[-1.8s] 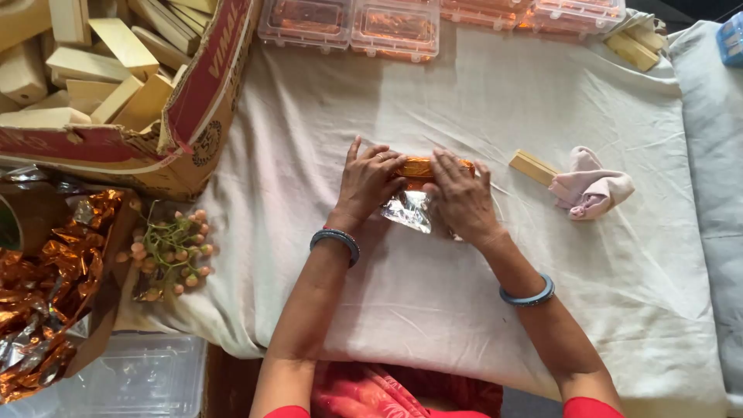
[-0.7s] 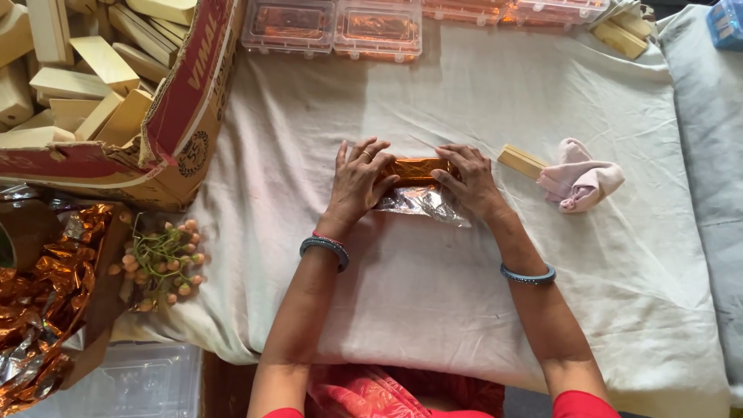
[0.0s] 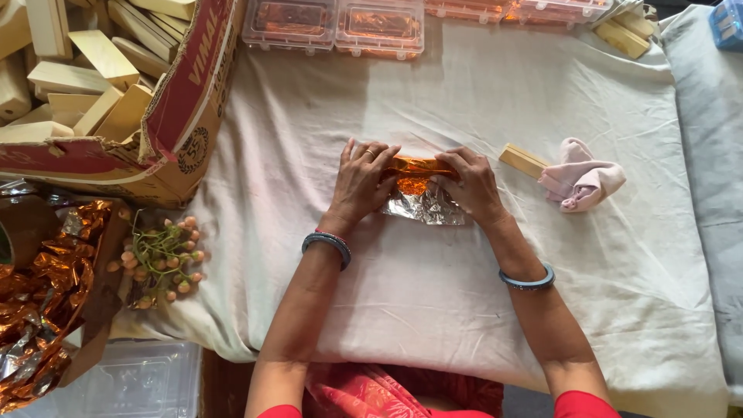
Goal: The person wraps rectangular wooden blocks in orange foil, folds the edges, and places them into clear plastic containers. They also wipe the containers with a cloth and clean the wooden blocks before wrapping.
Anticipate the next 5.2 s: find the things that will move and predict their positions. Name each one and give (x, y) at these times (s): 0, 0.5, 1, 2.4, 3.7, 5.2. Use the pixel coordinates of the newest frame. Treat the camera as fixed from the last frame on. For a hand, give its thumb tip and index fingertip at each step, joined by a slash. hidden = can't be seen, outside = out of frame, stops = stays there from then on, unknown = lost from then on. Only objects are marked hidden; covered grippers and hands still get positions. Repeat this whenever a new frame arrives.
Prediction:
left hand: (394, 179)/(398, 146) (395, 177)/(393, 165) (399, 192)/(395, 163) (395, 189)/(396, 161) (435, 230)/(433, 211) (380, 182)/(387, 170)
right hand: (432, 177)/(437, 156) (436, 172)/(438, 164) (432, 190)/(433, 173) (448, 183)/(448, 159) (448, 181)/(446, 161) (432, 200)/(436, 182)

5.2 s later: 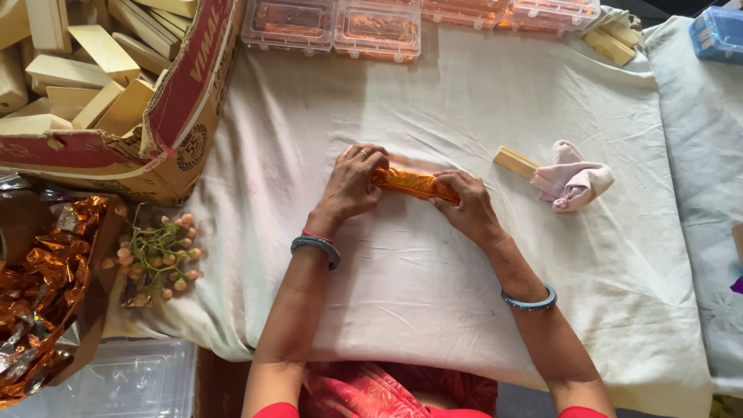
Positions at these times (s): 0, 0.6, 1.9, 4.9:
block wrapped in orange foil: (413, 183) (418, 185) (458, 113) (461, 100)
left hand: (377, 183)/(384, 171) (393, 195)/(392, 170) (387, 182)/(385, 171) unknown
right hand: (428, 201)/(433, 182) (438, 198)/(452, 171) (481, 131)/(482, 109) (420, 173)/(420, 153)

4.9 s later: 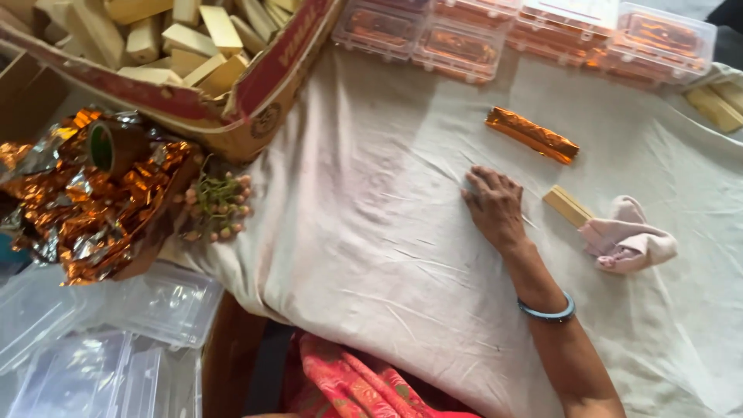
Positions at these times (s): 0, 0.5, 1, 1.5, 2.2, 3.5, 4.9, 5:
right hand: (464, 194)/(468, 175) (463, 192)/(467, 174) (466, 192)/(470, 174) (461, 188)/(467, 174) (461, 188)/(466, 174) (466, 191)/(470, 176) (346, 212)/(338, 201) (267, 234)/(250, 218)

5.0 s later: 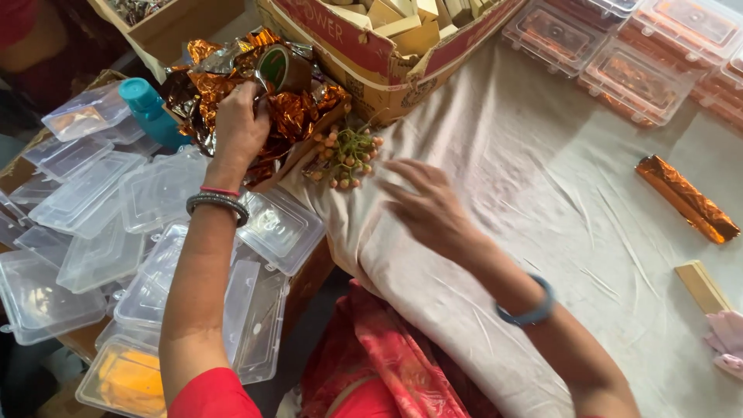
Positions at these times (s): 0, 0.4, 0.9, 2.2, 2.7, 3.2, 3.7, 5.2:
orange and silver foil sheet: hidden (291, 118) (408, 156) (596, 238) (582, 237) (570, 238) (564, 242) (543, 243)
left hand: (267, 102)/(260, 94) (274, 120)/(270, 114) (299, 131)/(287, 131) (583, 209)/(584, 214) (577, 195)/(573, 204) (579, 198)/(574, 205) (572, 188)/(566, 194) (541, 163)/(538, 168)
right hand: (384, 204)/(375, 184) (302, 159)/(301, 138) (448, 217)/(452, 182) (641, 260)/(645, 254) (624, 265)/(636, 258) (574, 263)/(587, 237) (572, 279)/(572, 264) (546, 277)/(584, 245)

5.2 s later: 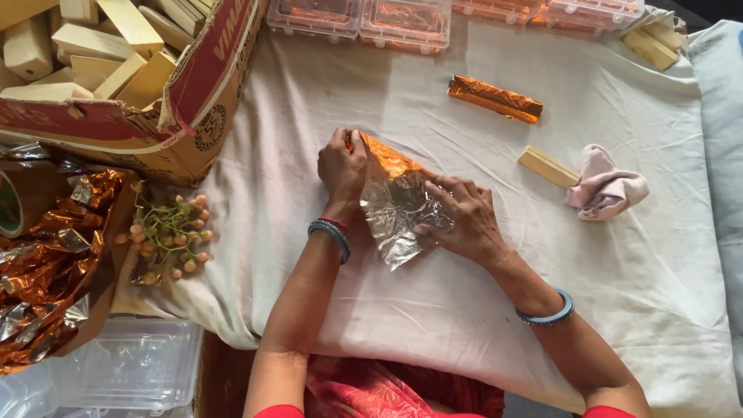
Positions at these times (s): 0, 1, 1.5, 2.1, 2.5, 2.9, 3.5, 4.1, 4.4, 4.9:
orange and silver foil sheet: (398, 203) (396, 200) (403, 194) (430, 191) (442, 190) (443, 210) (446, 199) (435, 205) (436, 205) (441, 190)
left hand: (355, 131)/(357, 136) (385, 158)/(379, 158) (375, 148)/(371, 147) (388, 160)/(384, 171) (407, 163)/(396, 139) (431, 203)/(443, 187) (445, 218)/(442, 177) (404, 158)/(399, 140) (407, 175)/(399, 147) (408, 175)/(406, 151)
right hand: (416, 232)/(428, 186) (419, 229)/(417, 217) (434, 207)/(440, 183) (470, 177)/(487, 161) (479, 187)/(474, 163) (483, 190)/(468, 171) (439, 202)/(435, 192) (431, 207)/(441, 165) (428, 215)/(439, 168) (438, 191)/(445, 154)

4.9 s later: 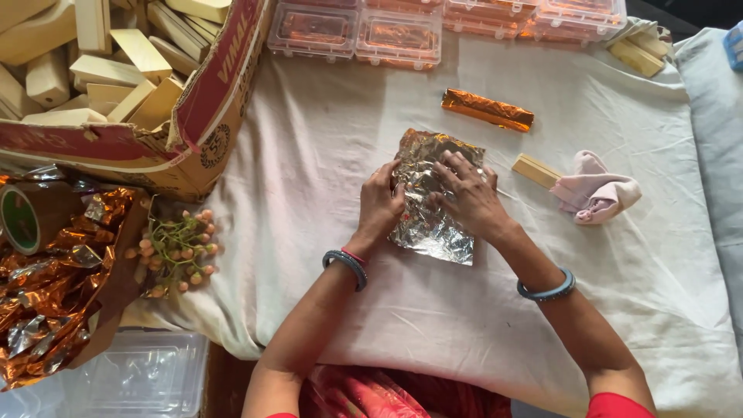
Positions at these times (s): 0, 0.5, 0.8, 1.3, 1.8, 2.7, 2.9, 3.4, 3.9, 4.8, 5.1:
bare wooden block: (537, 172) (537, 172) (537, 172) (537, 172) (535, 168) (410, 215) (418, 202) (447, 163) (476, 156) (435, 167) (431, 168)
left hand: (402, 183)/(400, 161) (427, 177)/(432, 163) (439, 169)/(445, 150) (448, 192)/(437, 159) (454, 201)/(437, 167) (447, 194)/(440, 163) (442, 196)/(447, 154) (451, 196)/(444, 151) (454, 197)/(442, 159) (448, 202)/(431, 140) (428, 193)/(399, 133)
right hand: (432, 199)/(438, 163) (416, 205)/(422, 166) (417, 207)/(420, 174) (424, 267)/(420, 229) (542, 181)/(554, 159) (419, 223)/(416, 210) (424, 208)/(424, 194) (453, 170)/(461, 157) (478, 165)/(487, 154) (442, 188)/(447, 158) (447, 183)/(447, 160)

